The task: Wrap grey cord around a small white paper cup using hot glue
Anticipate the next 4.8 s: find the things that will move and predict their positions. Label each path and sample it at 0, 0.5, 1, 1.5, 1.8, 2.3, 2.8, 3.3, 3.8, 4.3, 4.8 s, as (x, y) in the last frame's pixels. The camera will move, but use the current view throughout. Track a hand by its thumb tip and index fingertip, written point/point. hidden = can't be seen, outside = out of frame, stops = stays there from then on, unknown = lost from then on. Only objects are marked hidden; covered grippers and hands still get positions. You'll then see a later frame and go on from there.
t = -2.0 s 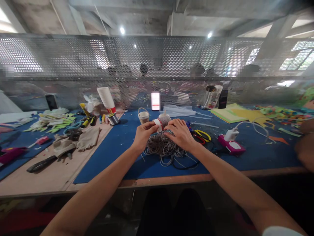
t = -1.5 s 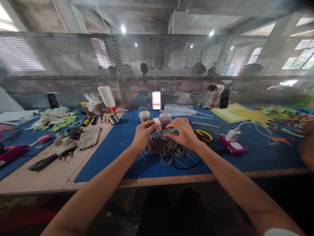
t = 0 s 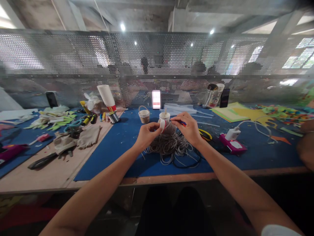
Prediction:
white paper cup partly wrapped in grey cord: (166, 127) (167, 128) (169, 130) stops

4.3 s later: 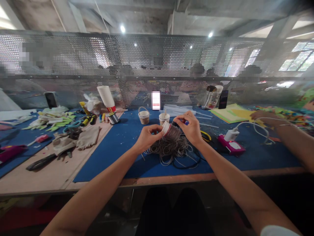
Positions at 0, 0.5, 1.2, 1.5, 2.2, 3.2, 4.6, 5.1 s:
white paper cup partly wrapped in grey cord: (171, 132) (171, 132) (171, 132) (171, 131) (172, 132) (171, 133) (170, 121) (170, 122)
left hand: (165, 133)/(166, 132) (165, 133)/(166, 132) (166, 133)/(166, 132) (165, 132)/(166, 131) (166, 133)/(166, 133) (165, 133)/(166, 133) (157, 123)/(158, 122) (140, 154)/(140, 149)

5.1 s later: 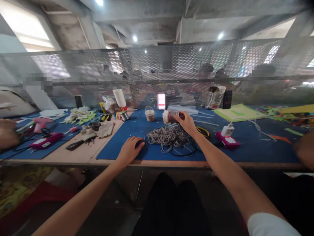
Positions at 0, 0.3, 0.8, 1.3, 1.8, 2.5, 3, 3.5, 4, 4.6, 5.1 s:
white paper cup partly wrapped in grey cord: (171, 117) (171, 117) (170, 117) (169, 120) (168, 118) (165, 119) (164, 118) (166, 119) (166, 121) (165, 119) (164, 116)
left hand: (144, 142)/(144, 139) (146, 142)/(145, 141) (150, 132)/(151, 130) (161, 120)/(162, 120) (162, 119)/(163, 119) (161, 121)/(163, 120) (161, 122)/(164, 120) (161, 121)/(164, 120) (160, 120)/(161, 120) stops
right hand: (175, 116)/(177, 113) (175, 116)/(178, 113) (174, 117)/(176, 114) (172, 119)/(175, 115) (171, 120)/(175, 115) (170, 122)/(170, 113) (170, 120)/(168, 119) (170, 122)/(171, 114) (170, 121)/(171, 115) (172, 119)/(170, 119) (179, 113)/(177, 112)

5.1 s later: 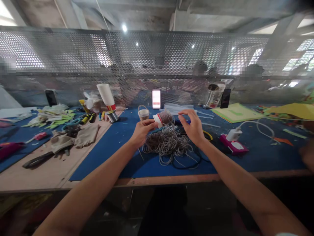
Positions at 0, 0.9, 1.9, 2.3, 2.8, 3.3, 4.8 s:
blue hot glue gun: hidden (185, 122) (188, 108) (182, 115) (177, 120) stops
right hand: (181, 116)/(179, 115) (186, 124)/(190, 129) (183, 116)/(182, 114) (178, 122)/(176, 122) (173, 125)/(178, 131) (173, 127)/(176, 129) (173, 127)/(176, 129)

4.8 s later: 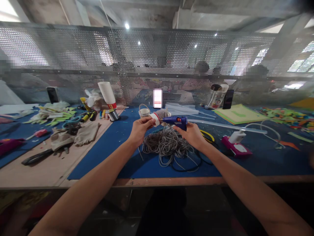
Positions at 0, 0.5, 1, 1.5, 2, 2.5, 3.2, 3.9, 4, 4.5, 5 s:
blue hot glue gun: (177, 122) (176, 122) (178, 121) (177, 122) (177, 122) (177, 122) (178, 120) (188, 117) (189, 118) (189, 122) (183, 124)
right hand: (175, 127)/(177, 130) (174, 127)/(177, 129) (175, 127)/(178, 129) (175, 127)/(177, 128) (175, 126)/(177, 126) (175, 127)/(177, 124) (174, 126)/(178, 129) (189, 118)/(189, 125) (189, 119)/(191, 127) (190, 121)/(195, 125) (175, 127)/(176, 120)

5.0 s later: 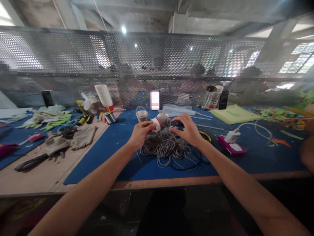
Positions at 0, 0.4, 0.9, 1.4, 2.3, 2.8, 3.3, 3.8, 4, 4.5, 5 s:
white paper cup partly wrapped in grey cord: (160, 122) (162, 123) (163, 125) (165, 129) (168, 132) stops
left hand: (157, 125)/(156, 125) (159, 126)/(158, 125) (160, 127)/(160, 127) (164, 131)/(164, 131) (165, 134)/(165, 134) stops
right hand: (172, 128)/(173, 121) (171, 128)/(171, 125) (172, 127)/(170, 126) (171, 127)/(171, 127) (171, 126)/(171, 126) stops

